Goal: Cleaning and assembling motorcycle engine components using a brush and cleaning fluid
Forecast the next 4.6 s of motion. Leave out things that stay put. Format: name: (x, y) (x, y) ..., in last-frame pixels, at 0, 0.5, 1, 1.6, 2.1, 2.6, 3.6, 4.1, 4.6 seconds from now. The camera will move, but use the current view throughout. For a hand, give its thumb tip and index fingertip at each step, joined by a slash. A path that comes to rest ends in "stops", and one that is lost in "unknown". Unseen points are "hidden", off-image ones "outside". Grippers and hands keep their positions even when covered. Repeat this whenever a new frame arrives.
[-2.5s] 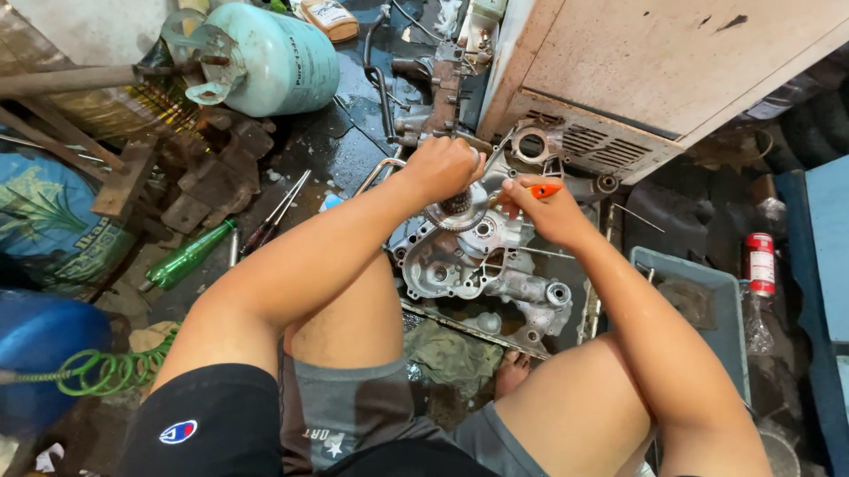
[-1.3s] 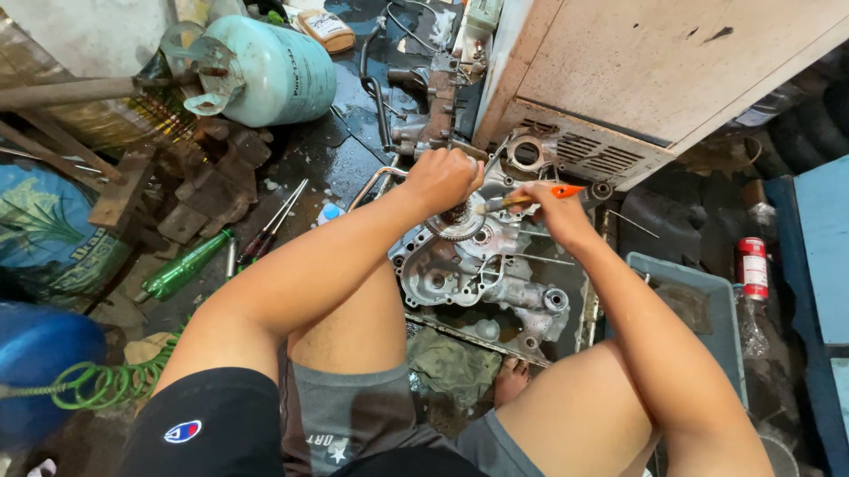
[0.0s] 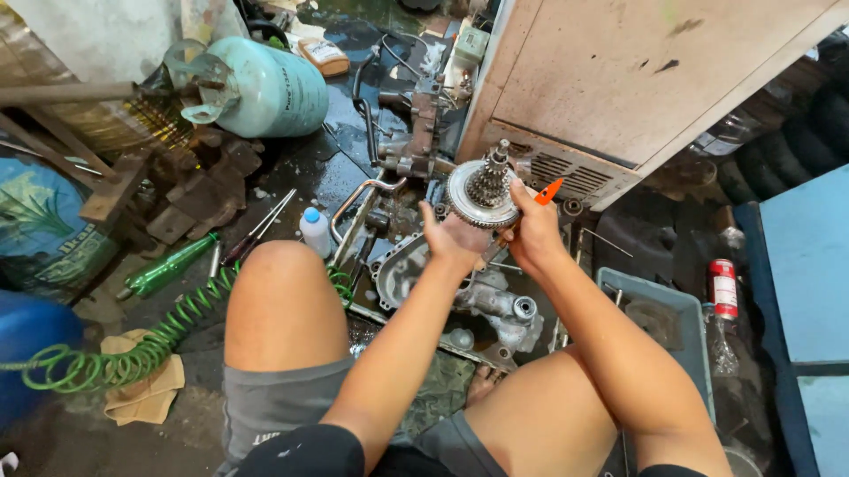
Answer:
metal transmission gear shaft: (487, 188) (488, 221) (497, 242) (468, 233) (451, 219) (453, 222) (458, 231) stops
orange-handled brush: (531, 212) (529, 250) (539, 243) (489, 239) (479, 235) (481, 240) (498, 223) (480, 237) (484, 234)
left hand: (420, 203)/(470, 189) (436, 193)/(479, 180) (465, 219)/(493, 208) (441, 213)/(452, 214) (424, 196)/(435, 204) (426, 198)/(445, 204) (429, 209)/(452, 206) (432, 218)/(438, 209) (434, 218)/(436, 208)
right hand: (517, 178)/(509, 191) (515, 218)/(514, 239) (525, 244)/(522, 251) (481, 240)/(482, 242) (467, 231)/(474, 244) (472, 237)/(472, 244) (495, 216)/(490, 229) (474, 235)/(477, 237) (473, 229)/(478, 234)

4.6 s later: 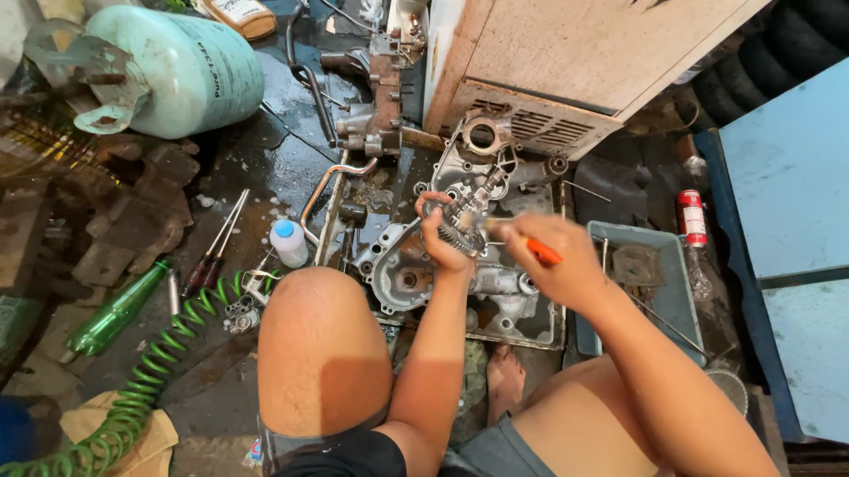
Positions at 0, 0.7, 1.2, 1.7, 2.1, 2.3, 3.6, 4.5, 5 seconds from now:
metal transmission gear shaft: (466, 219) (460, 220) (457, 226) (460, 224) (471, 233) (476, 234) (517, 248) (483, 230) (481, 234)
orange-handled brush: (512, 237) (526, 234) (533, 229) (534, 229) (536, 220) (517, 223) (550, 222) (548, 253) (540, 252)
left hand: (433, 212)/(430, 197) (423, 208)/(451, 198) (421, 213)/(456, 199) (422, 211)/(462, 190) (435, 215)/(463, 191) (445, 217)/(467, 194) (471, 205)/(519, 195) (445, 209)/(462, 216) (440, 211)/(458, 221)
right hand: (499, 234)/(503, 236) (516, 228)/(516, 253) (524, 227)/(515, 236) (528, 224)/(516, 236) (533, 203)/(529, 216) (508, 214)/(535, 233) (551, 221)/(566, 238) (539, 251)/(545, 276) (532, 248)/(536, 266)

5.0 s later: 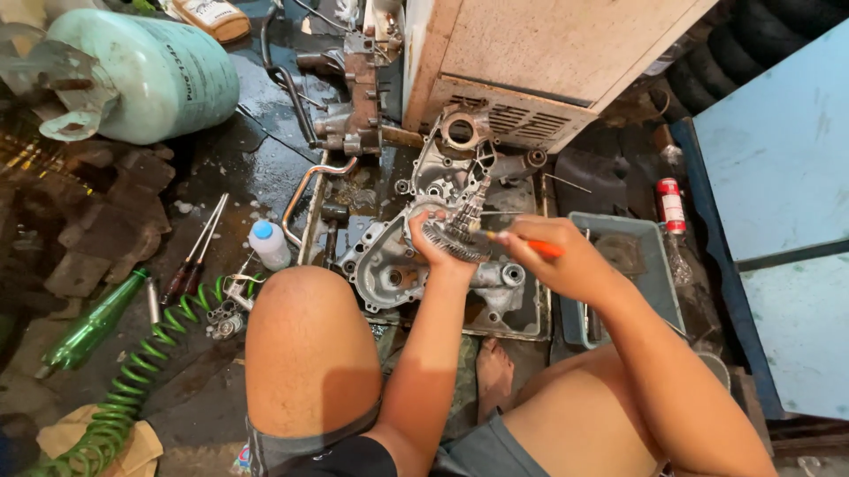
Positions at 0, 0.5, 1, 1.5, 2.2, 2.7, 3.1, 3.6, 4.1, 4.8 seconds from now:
metal transmission gear shaft: (460, 228) (452, 222) (445, 222) (453, 229) (478, 248) (483, 239) (465, 227) stops
orange-handled brush: (515, 241) (513, 236) (509, 239) (506, 245) (507, 234) (540, 203) (534, 225) (514, 239) (527, 217) (522, 226)
left hand: (418, 207)/(437, 216) (413, 201)/(436, 206) (403, 199)/(426, 198) (417, 205)/(440, 200) (463, 206)/(479, 207) (455, 207)/(479, 203) (429, 207)/(458, 193) (429, 205)/(452, 197) (423, 206)/(441, 202) (431, 213)/(435, 202)
right hand: (506, 237)/(511, 256) (504, 226)/(506, 257) (498, 229)/(503, 261) (494, 232)/(494, 259) (490, 224)/(505, 241) (530, 199)/(525, 218) (525, 219)/(527, 243) (505, 238)/(498, 248) (520, 216)/(516, 215) (514, 223)/(508, 228)

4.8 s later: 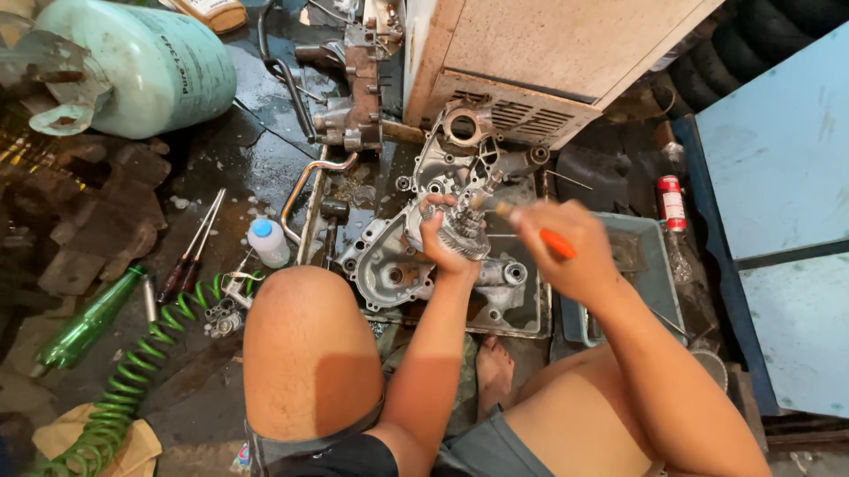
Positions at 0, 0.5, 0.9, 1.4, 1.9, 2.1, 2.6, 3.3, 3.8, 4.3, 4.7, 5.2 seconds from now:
metal transmission gear shaft: (467, 221) (464, 220) (470, 220) (470, 222) (459, 223) (453, 226) (452, 227) (454, 224) (461, 232) (475, 230) (476, 245) (487, 241)
orange-handled brush: (525, 225) (515, 238) (525, 226) (526, 220) (520, 224) (528, 220) (540, 208) (532, 240) (534, 205) (534, 235) (502, 229) (528, 208)
left hand: (430, 211)/(434, 199) (439, 219)/(430, 203) (458, 219)/(446, 199) (452, 220)/(440, 199) (417, 213)/(444, 199) (419, 216)/(450, 197) (414, 213)/(448, 183) (414, 214)/(444, 188) (422, 213)/(461, 183) (440, 214)/(467, 202) (451, 200)/(484, 206) (455, 192)/(495, 206)
right hand: (518, 222)/(511, 227) (502, 230)/(498, 246) (509, 218)/(509, 234) (515, 215)/(515, 221) (513, 218)/(504, 231) (520, 210)/(513, 238) (528, 200)/(522, 222) (524, 229)/(517, 255) (525, 195)/(521, 220) (526, 232)/(524, 255) (488, 228)/(483, 230) (517, 193)/(515, 218)

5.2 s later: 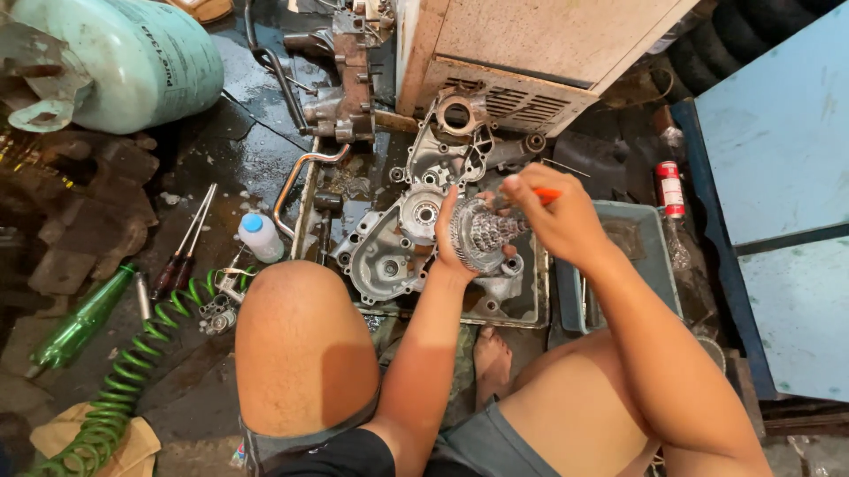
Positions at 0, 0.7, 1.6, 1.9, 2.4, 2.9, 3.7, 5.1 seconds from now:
metal transmission gear shaft: (483, 232) (482, 231) (454, 216) (452, 215) (452, 215) (453, 215) (462, 213) (452, 217)
orange-handled brush: (523, 197) (526, 193) (528, 232) (518, 232) (512, 224) (512, 220) (504, 219) (520, 224)
left hand: (449, 182)/(490, 196) (447, 185)/(493, 189) (412, 195)/(434, 202) (411, 195)/(431, 206) (414, 196)/(428, 195) (418, 196)/(434, 200) (440, 199)/(432, 203) (420, 204)/(433, 198)
right hand: (511, 182)/(509, 208) (525, 187)/(519, 199) (525, 227)/(522, 242) (512, 228)/(507, 240) (503, 221)/(503, 233) (501, 217)/(497, 226) (501, 213)/(498, 224) (503, 219)/(513, 234)

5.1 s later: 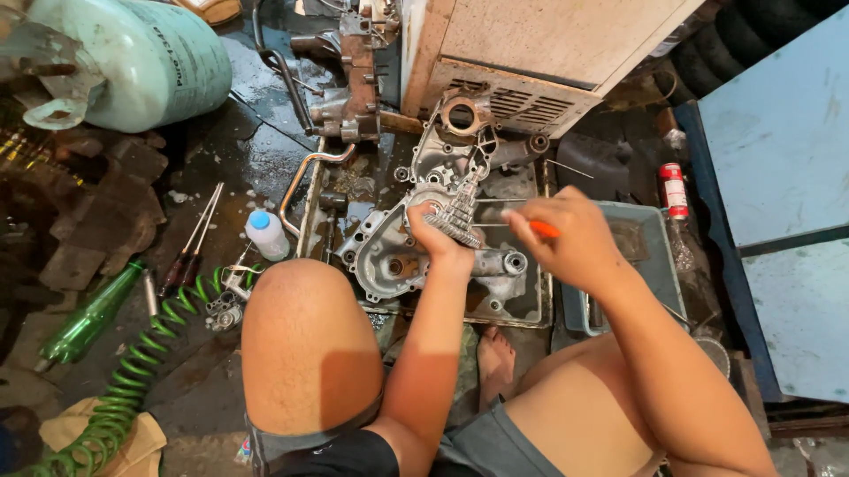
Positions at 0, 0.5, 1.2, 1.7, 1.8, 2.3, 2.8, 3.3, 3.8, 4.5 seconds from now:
metal transmission gear shaft: (456, 216) (458, 216) (459, 217) (453, 214) (454, 215) (459, 214) (461, 215) (460, 213) (465, 214) (471, 226)
orange-handled brush: (525, 223) (528, 216) (529, 202) (514, 228) (519, 208) (524, 212) (531, 209) (529, 217) (555, 195) (511, 192)
left hand: (425, 203)/(438, 197) (416, 193)/(435, 207) (421, 197)/(444, 195) (417, 198)/(434, 202) (413, 193)/(434, 198) (422, 191)/(443, 197) (425, 190)/(444, 197) (425, 191)/(444, 194) (426, 194)/(446, 194) (432, 208)/(455, 192)
right hand: (509, 217)/(518, 232) (518, 214)/(522, 224) (523, 202)/(516, 209) (501, 229)/(496, 233) (511, 212)/(504, 211) (514, 213)/(509, 217) (524, 211)/(519, 215) (515, 212)/(514, 227) (557, 181)/(536, 200) (495, 188)/(516, 222)

